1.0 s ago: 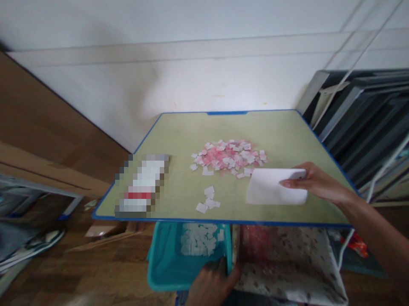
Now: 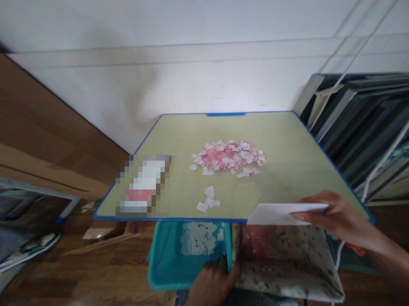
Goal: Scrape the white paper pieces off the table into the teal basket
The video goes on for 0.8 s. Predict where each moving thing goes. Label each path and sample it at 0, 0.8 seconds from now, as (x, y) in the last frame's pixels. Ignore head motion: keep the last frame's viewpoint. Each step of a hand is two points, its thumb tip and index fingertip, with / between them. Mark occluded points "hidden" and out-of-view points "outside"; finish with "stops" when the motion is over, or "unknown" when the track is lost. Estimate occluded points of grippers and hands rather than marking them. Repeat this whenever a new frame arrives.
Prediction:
white paper card scraper: (283, 213) (278, 190)
right hand: (295, 215)/(302, 225) (283, 197)/(282, 199)

